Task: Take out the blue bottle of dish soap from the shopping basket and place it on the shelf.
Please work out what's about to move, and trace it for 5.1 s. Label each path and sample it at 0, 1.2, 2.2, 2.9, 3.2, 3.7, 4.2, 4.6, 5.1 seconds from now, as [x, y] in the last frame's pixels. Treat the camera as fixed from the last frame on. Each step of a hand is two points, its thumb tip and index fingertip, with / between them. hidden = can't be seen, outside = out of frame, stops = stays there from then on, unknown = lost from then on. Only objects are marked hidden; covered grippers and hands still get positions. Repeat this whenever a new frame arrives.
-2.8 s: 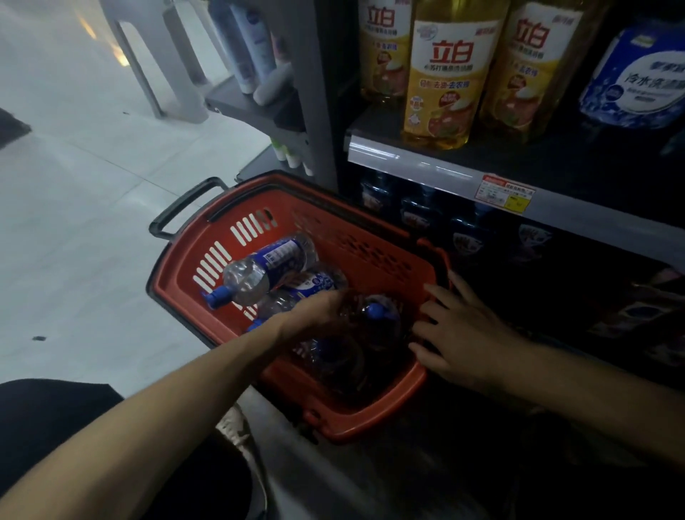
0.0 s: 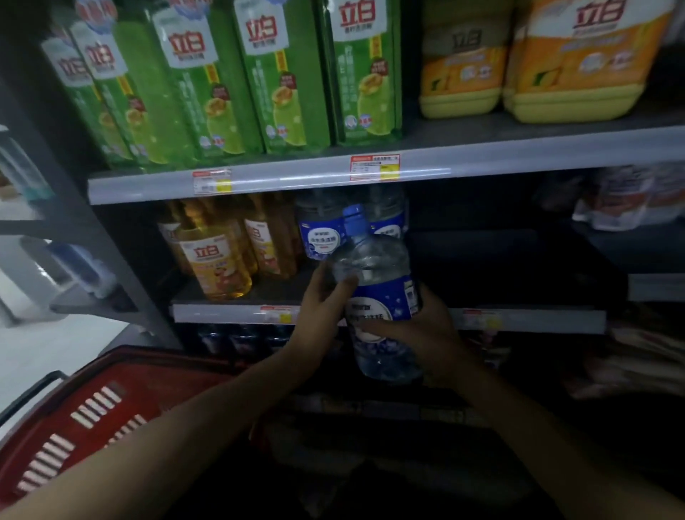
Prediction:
blue-label dish soap bottle: [379, 302] [447, 240] [457, 219] [434, 211] stops
left hand: [358, 278]/[348, 262] [453, 269]/[421, 227] [459, 242]/[427, 222] [441, 246]/[430, 232] [439, 271]/[438, 248] [415, 317]/[411, 261] [353, 344]/[350, 274] [256, 380]/[258, 315] [107, 495]/[106, 440]
right hand: [361, 325]/[383, 288] [432, 275]/[457, 238] [447, 245]/[465, 226] [444, 248]/[451, 230] [452, 275]/[462, 248] [439, 306]/[467, 262] [361, 338]/[384, 275] [296, 372]/[307, 306] [203, 474]/[197, 423]

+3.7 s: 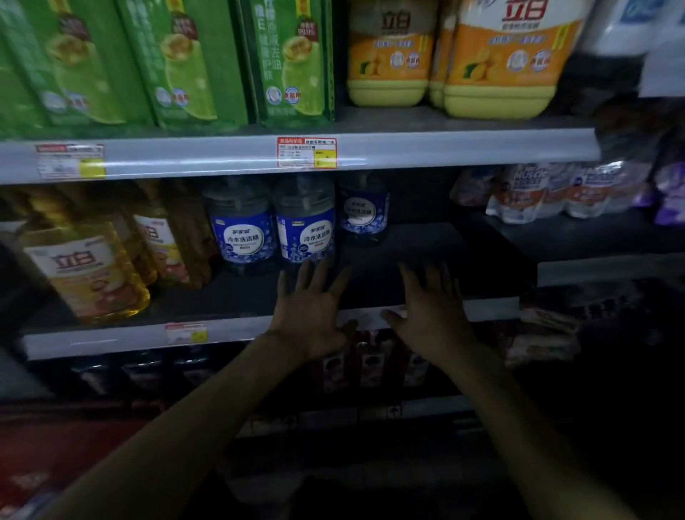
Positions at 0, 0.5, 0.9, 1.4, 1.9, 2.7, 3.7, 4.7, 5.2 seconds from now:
blue-label dish soap bottle: hidden hidden outside outside outside outside outside [41, 375] [189, 347]
left hand: [357, 321]/[349, 260] [291, 363]/[283, 280] [161, 433]/[161, 342] outside outside outside outside [58, 413]/[47, 367] [191, 407]/[163, 328]
right hand: [381, 308]/[405, 258] [300, 354]/[322, 278] [220, 409]/[230, 323] outside/[71, 505] outside outside outside [54, 437]/[55, 366] unknown

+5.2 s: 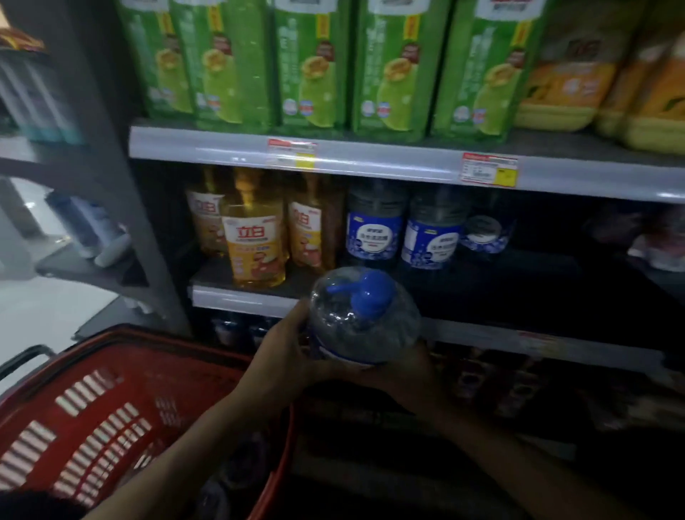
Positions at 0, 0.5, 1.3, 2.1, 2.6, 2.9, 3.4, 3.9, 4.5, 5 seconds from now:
red shopping basket: [144, 429] [144, 429] [144, 429] [144, 429] [144, 429] [144, 429] [144, 429] [143, 453] [242, 474] [305, 482]
blue-label dish soap bottle: [364, 324] [480, 306] [525, 256] [490, 243] stops
left hand: [361, 375]/[340, 303] [466, 331]/[466, 262] [506, 276]/[493, 242] [484, 277]/[475, 264] [461, 296]/[456, 270] [420, 344]/[405, 308] [229, 453]/[230, 407] [114, 462]/[102, 454] [93, 486]/[67, 456] [176, 455]/[167, 415]

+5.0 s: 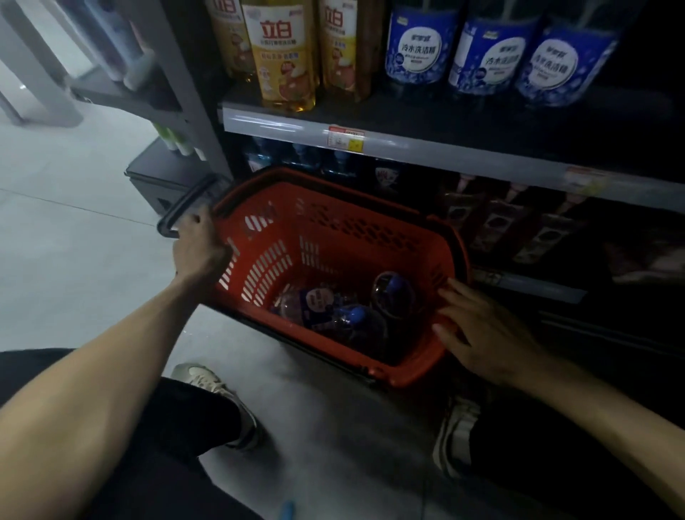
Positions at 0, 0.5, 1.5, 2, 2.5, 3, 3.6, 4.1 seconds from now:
red shopping basket: [332, 277] [368, 280] [377, 273] stops
blue-label dish soap bottle: [359, 329] [359, 329] [359, 329] [408, 322] [361, 315] [355, 306] [359, 303] [365, 300]
left hand: [225, 250]/[214, 219] [262, 253]/[249, 231] [368, 314]/[374, 284] [335, 303]/[331, 298] [325, 295]/[315, 297] [330, 294]/[317, 298] [331, 295]/[318, 302] [329, 297]/[333, 285]
right hand: [439, 325]/[436, 312] [498, 340]/[481, 303] [452, 328]/[444, 319] [419, 337]/[416, 308] [366, 334]/[364, 290] [363, 340]/[361, 288] [368, 331]/[368, 303] [354, 308]/[378, 284]

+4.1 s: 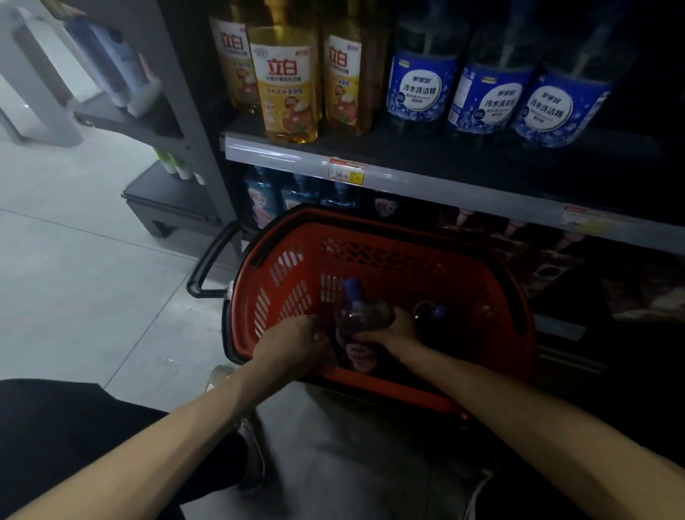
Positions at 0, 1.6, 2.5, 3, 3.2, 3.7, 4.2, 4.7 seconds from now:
blue-label dish soap bottle: [364, 335] [448, 271] [651, 239] outside outside outside [663, 96] [634, 91]
left hand: [326, 332]/[330, 319] [440, 283]/[432, 244] [617, 290]/[647, 195] outside outside/[681, 121] outside/[667, 104] [668, 125]/[619, 98] [642, 131]/[611, 122]
right hand: [352, 343]/[376, 317] [450, 262]/[456, 212] [575, 296]/[589, 243] [672, 172]/outside [649, 180]/outside [652, 142]/[682, 129] [630, 129]/[652, 121] [637, 123]/[627, 126]

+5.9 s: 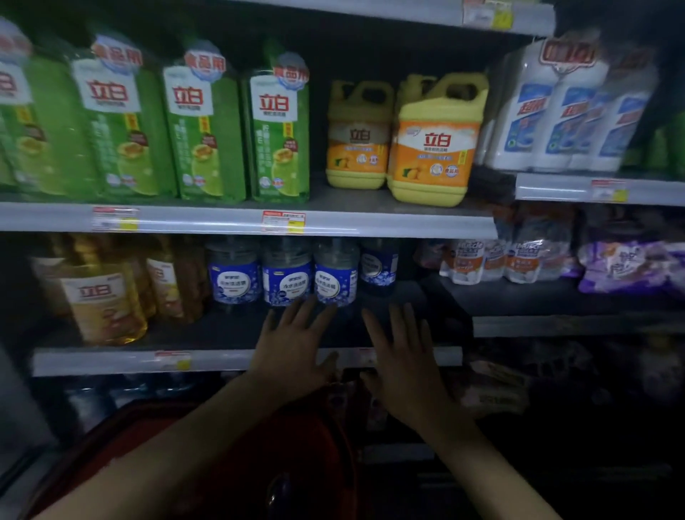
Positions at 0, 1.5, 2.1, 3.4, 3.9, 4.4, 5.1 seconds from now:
blue-label dish soap bottle: hidden outside outside [192, 397] [270, 365] [362, 328] [400, 285]
left hand: [338, 352]/[334, 295] outside outside/[123, 505] [234, 429]/[230, 391] [294, 407]/[281, 363] [354, 359]/[336, 318] [389, 311]/[372, 273]
right hand: [361, 374]/[372, 310] outside outside [223, 407]/[232, 360] [277, 388]/[297, 326] [340, 353]/[373, 300] [385, 304]/[403, 285]

